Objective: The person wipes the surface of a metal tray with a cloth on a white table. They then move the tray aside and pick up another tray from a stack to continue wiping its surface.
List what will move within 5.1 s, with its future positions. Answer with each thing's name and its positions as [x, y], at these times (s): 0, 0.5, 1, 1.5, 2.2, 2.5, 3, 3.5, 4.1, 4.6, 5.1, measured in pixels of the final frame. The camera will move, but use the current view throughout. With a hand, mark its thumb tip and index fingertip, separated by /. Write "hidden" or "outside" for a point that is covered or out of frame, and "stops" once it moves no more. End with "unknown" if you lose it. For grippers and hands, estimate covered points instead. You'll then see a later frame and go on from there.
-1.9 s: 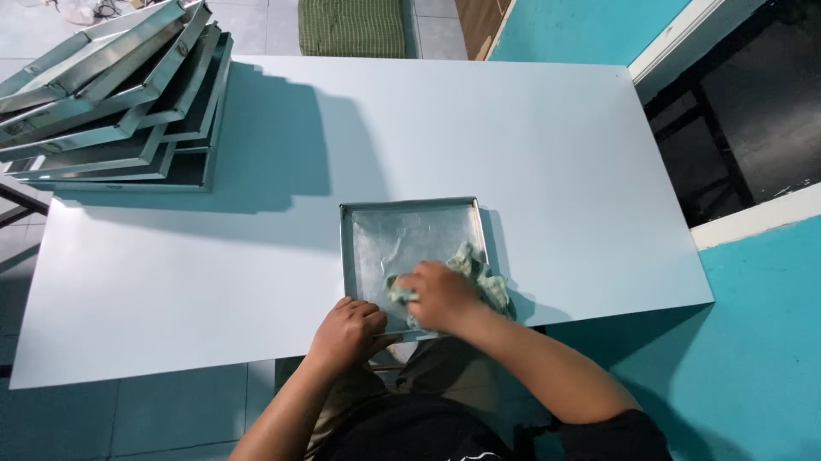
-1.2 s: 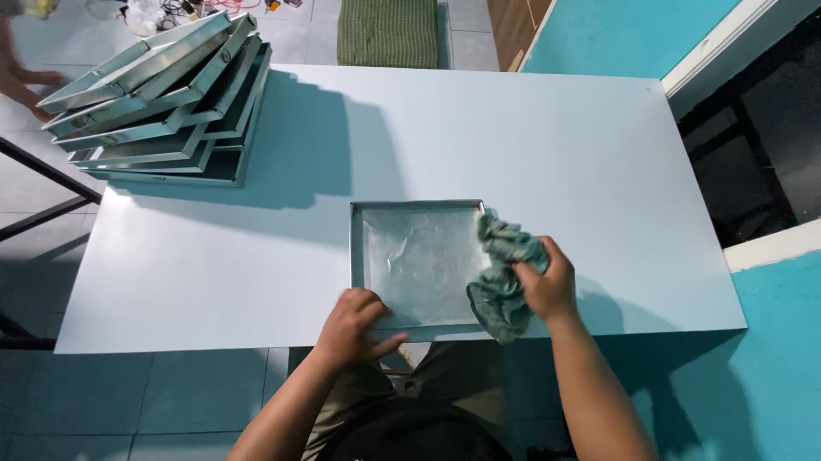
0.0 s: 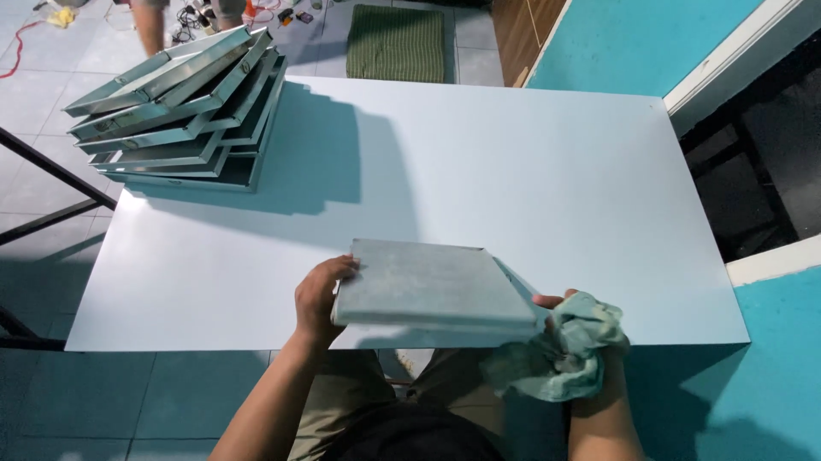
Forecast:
green cloth: [564, 348] [547, 320] [503, 291] [454, 279] [486, 283] [430, 298] [377, 285] [403, 270] [409, 262] [430, 267] [425, 282]
left hand: [356, 276]/[356, 276] [352, 305]/[366, 292] [388, 329]/[396, 306] [437, 375]/[424, 300] [420, 345]/[418, 320] [419, 346]/[418, 323] [424, 344]/[412, 331] [424, 345]/[409, 336] [425, 344]/[415, 326] [426, 342]/[419, 314] [425, 341]/[419, 316]
right hand: [570, 313]/[559, 288] [558, 305]/[564, 264] [500, 267]/[522, 245] [453, 290]/[469, 238] [473, 252]/[475, 241] [424, 296]/[395, 268] [388, 302]/[360, 292] [374, 274]/[355, 273] [372, 259]/[350, 253] [411, 248]/[391, 252] [382, 226]/[371, 213]

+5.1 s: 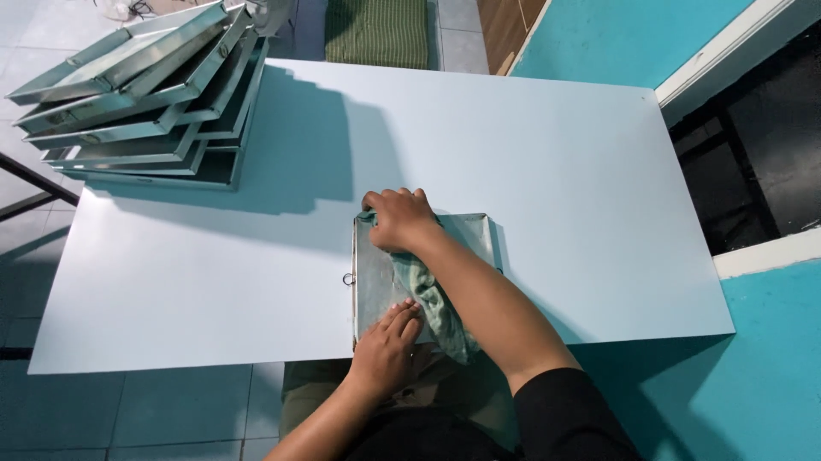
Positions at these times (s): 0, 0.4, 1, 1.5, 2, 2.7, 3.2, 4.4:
green cloth: [426, 282] [471, 289] [469, 301] [447, 305] [443, 305] [480, 293] [478, 291] [487, 291]
right hand: [380, 225]/[367, 210] [456, 218]/[450, 198] [458, 277]/[443, 259] [441, 293]/[424, 273] [440, 299]/[416, 282] [473, 256]/[461, 232] [476, 249]/[465, 225] [484, 250]/[484, 227]

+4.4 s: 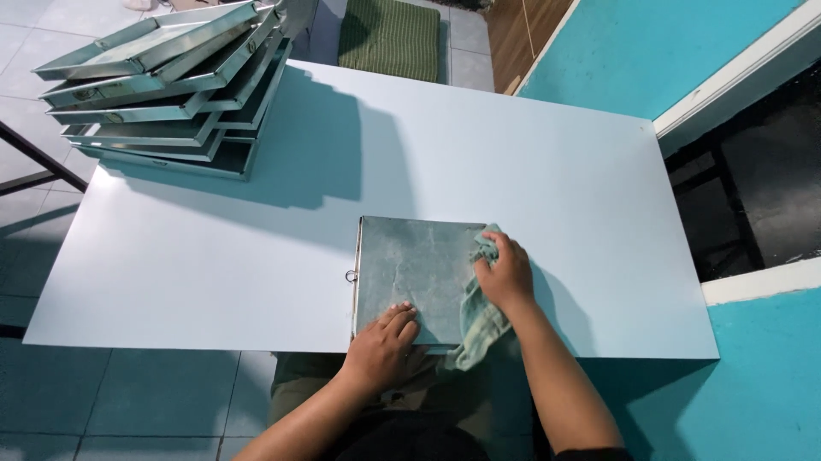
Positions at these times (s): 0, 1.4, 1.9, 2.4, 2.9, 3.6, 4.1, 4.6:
green cloth: [482, 300] [459, 307] [453, 309] [409, 328] [395, 333] [472, 339] [470, 323] [456, 321]
left hand: [423, 347]/[416, 326] [343, 283]/[344, 274] [351, 284]/[344, 284] [348, 282]/[342, 283] [355, 285]/[344, 284] [355, 288]/[351, 284] [359, 287]/[351, 279] [354, 286]/[370, 254]
right hand: [482, 259]/[484, 237] [444, 297]/[442, 269] [443, 300]/[436, 270] [417, 342]/[388, 302] [384, 357]/[358, 354] [478, 342]/[453, 329] [478, 312]/[462, 289] [462, 307]/[447, 280]

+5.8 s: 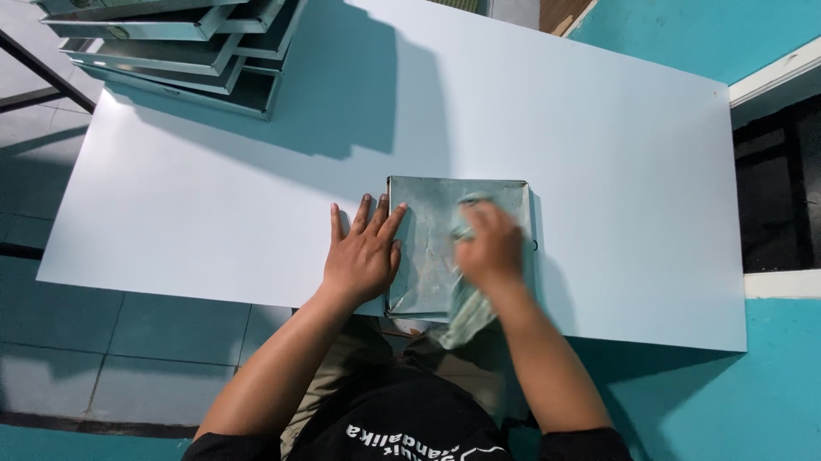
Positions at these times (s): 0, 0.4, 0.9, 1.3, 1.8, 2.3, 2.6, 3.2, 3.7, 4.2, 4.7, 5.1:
green cloth: [472, 275] [431, 257] [488, 280] [650, 179] [506, 252] [478, 235] [474, 234] [455, 245] [506, 264] [494, 288] [430, 295] [518, 276]
right hand: [472, 240]/[462, 207] [409, 285]/[400, 243] [487, 253]/[489, 220] [692, 149]/[763, 123] [494, 235]/[523, 193] [457, 245]/[449, 214] [442, 241]/[438, 214] [432, 267]/[425, 237] [510, 284]/[491, 268] [487, 313]/[461, 303] [420, 328]/[400, 316] [512, 290]/[498, 271]

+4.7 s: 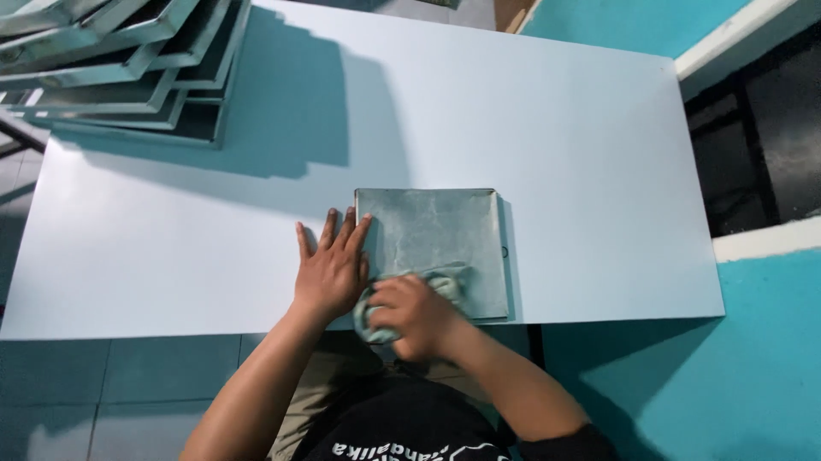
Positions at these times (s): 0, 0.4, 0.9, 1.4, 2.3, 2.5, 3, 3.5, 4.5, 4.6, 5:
green cloth: [404, 302] [491, 271] [498, 273] [521, 276] [580, 302] [568, 309] [400, 286] [291, 268] [328, 277] [332, 280] [382, 274]
square metal tray: [430, 255] [429, 258] [428, 256] [436, 244] [435, 261] [439, 254] [439, 254] [432, 250] [673, 268] stops
left hand: [365, 256]/[369, 218] [361, 258]/[369, 219] [371, 255]/[352, 222] [384, 240]/[341, 194] [363, 279]/[377, 280] [347, 274]/[370, 257] [415, 310]/[408, 276] [279, 271]/[264, 241] [321, 270]/[315, 250] [326, 268]/[327, 254] [384, 271]/[376, 247]
right hand: [398, 336]/[376, 327] [487, 286]/[470, 270] [495, 272]/[486, 250] [529, 266]/[529, 239] [543, 291]/[543, 256] [532, 299]/[532, 262] [443, 313]/[419, 261] [387, 320]/[391, 325] [638, 324]/[631, 316] [641, 326]/[631, 320] [494, 318]/[518, 270]

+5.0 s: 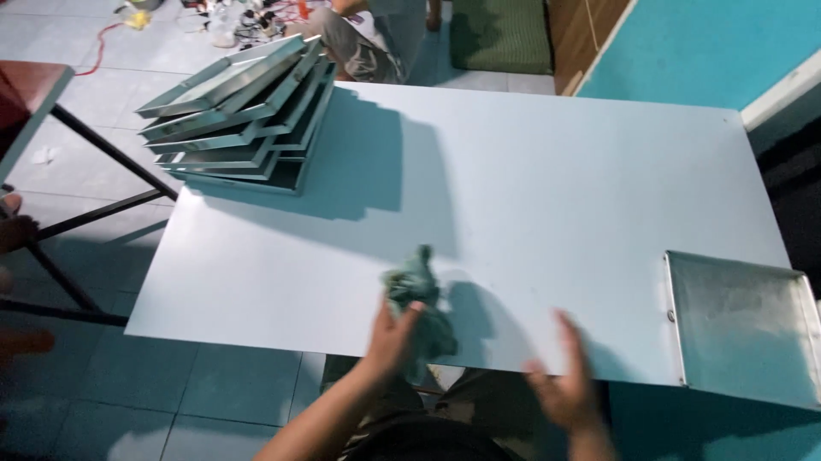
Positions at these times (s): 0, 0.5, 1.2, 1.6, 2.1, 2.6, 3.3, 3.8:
green cloth: [418, 307] [497, 319] [493, 319] [493, 319] [500, 323] [576, 331] [574, 335] [565, 296]
rectangular metal tray: [222, 77] [222, 77] [235, 74] [223, 68] outside [457, 245] [462, 278] [460, 278]
left hand: [419, 304]/[416, 282] [335, 217]/[343, 221] [222, 86]/[191, 82] [210, 79]/[196, 76] [305, 134]/[297, 142] [411, 321]/[411, 319] [411, 360]/[402, 325] [435, 351]/[425, 316]
right hand: [529, 362]/[556, 315] [495, 329]/[507, 295] [492, 331]/[506, 296] [488, 329]/[503, 295] [500, 331]/[514, 298] [572, 337]/[611, 321] [576, 344]/[609, 321] [565, 305]/[586, 285]

